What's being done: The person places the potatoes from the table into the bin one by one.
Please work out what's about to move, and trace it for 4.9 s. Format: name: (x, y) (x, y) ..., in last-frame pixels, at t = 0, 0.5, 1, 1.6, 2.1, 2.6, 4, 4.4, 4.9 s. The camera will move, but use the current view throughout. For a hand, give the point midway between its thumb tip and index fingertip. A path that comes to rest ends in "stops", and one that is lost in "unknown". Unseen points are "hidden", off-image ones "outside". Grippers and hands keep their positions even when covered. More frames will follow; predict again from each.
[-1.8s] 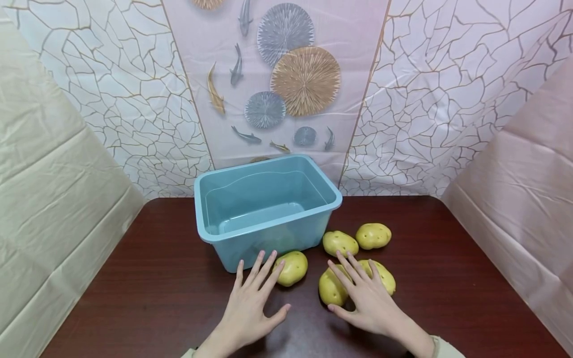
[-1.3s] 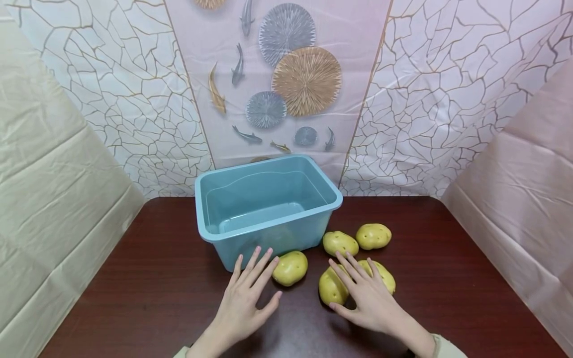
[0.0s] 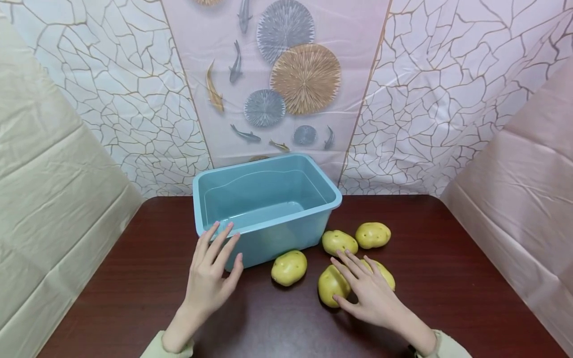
left hand: (246, 242) (240, 231) (235, 225) stops
right hand: (337, 275) (335, 277) (333, 278) (331, 280) (327, 280) (325, 282) (324, 287) stops

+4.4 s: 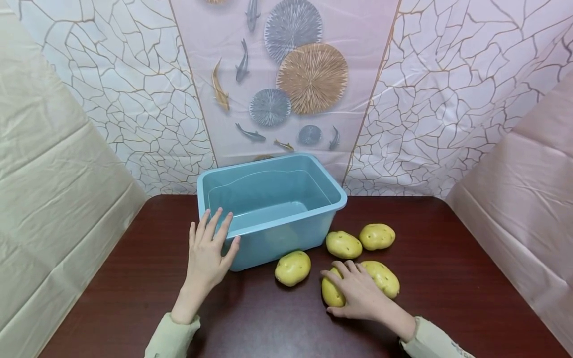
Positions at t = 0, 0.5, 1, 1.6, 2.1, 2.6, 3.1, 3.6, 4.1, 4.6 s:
yellow potato: (338, 287) (338, 287) (338, 288) (340, 289) (342, 287) (342, 284) (341, 281) (340, 271) (339, 262) (338, 252)
left hand: (243, 224) (243, 224) (242, 224) (242, 213) (250, 207) unknown
right hand: (328, 288) (331, 290) (331, 290) (333, 290) (334, 287) (334, 284) (331, 281) (333, 272) (331, 261) (331, 252)

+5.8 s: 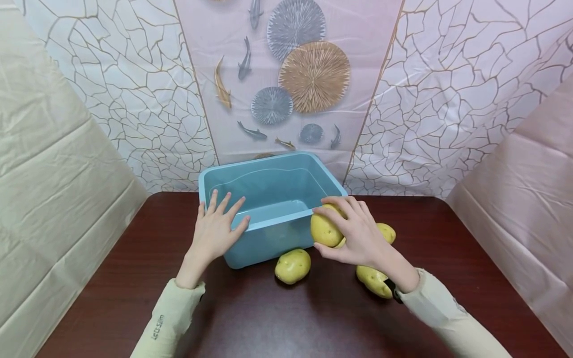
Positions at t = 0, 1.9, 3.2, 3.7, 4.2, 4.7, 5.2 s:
yellow potato: (329, 226) (310, 199) (299, 183) (297, 179) (294, 178) (290, 178) (289, 177)
right hand: (320, 226) (302, 201) (293, 183) (292, 179) (289, 178) (285, 178) (284, 178)

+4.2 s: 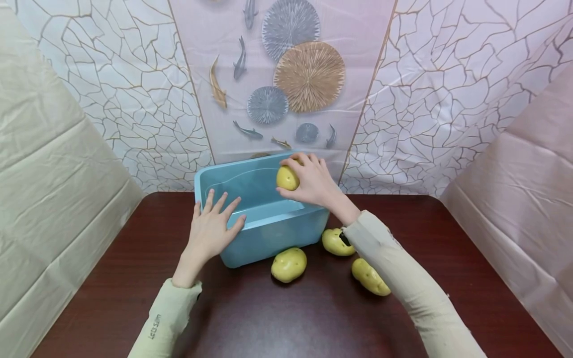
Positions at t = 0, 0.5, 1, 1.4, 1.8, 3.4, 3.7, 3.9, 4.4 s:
yellow potato: (289, 177) (285, 177) (284, 176) (283, 177) (282, 178) (295, 193) stops
right hand: (284, 178) (281, 178) (280, 177) (279, 178) (277, 179) (288, 184) (289, 187) (291, 191) (294, 197)

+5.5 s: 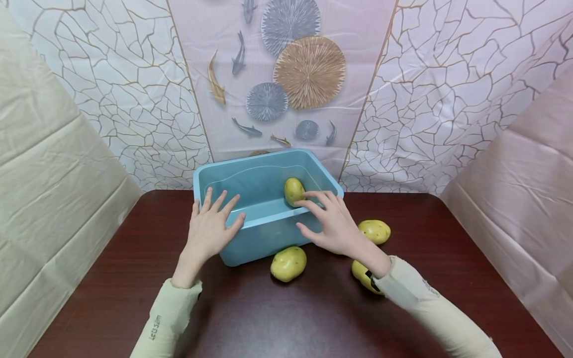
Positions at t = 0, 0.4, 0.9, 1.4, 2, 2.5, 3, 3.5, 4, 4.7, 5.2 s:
right hand: (302, 215) (303, 224) (303, 235) (303, 241) (300, 246) (298, 248) (295, 251) (294, 253) (292, 256) (289, 261) (288, 264)

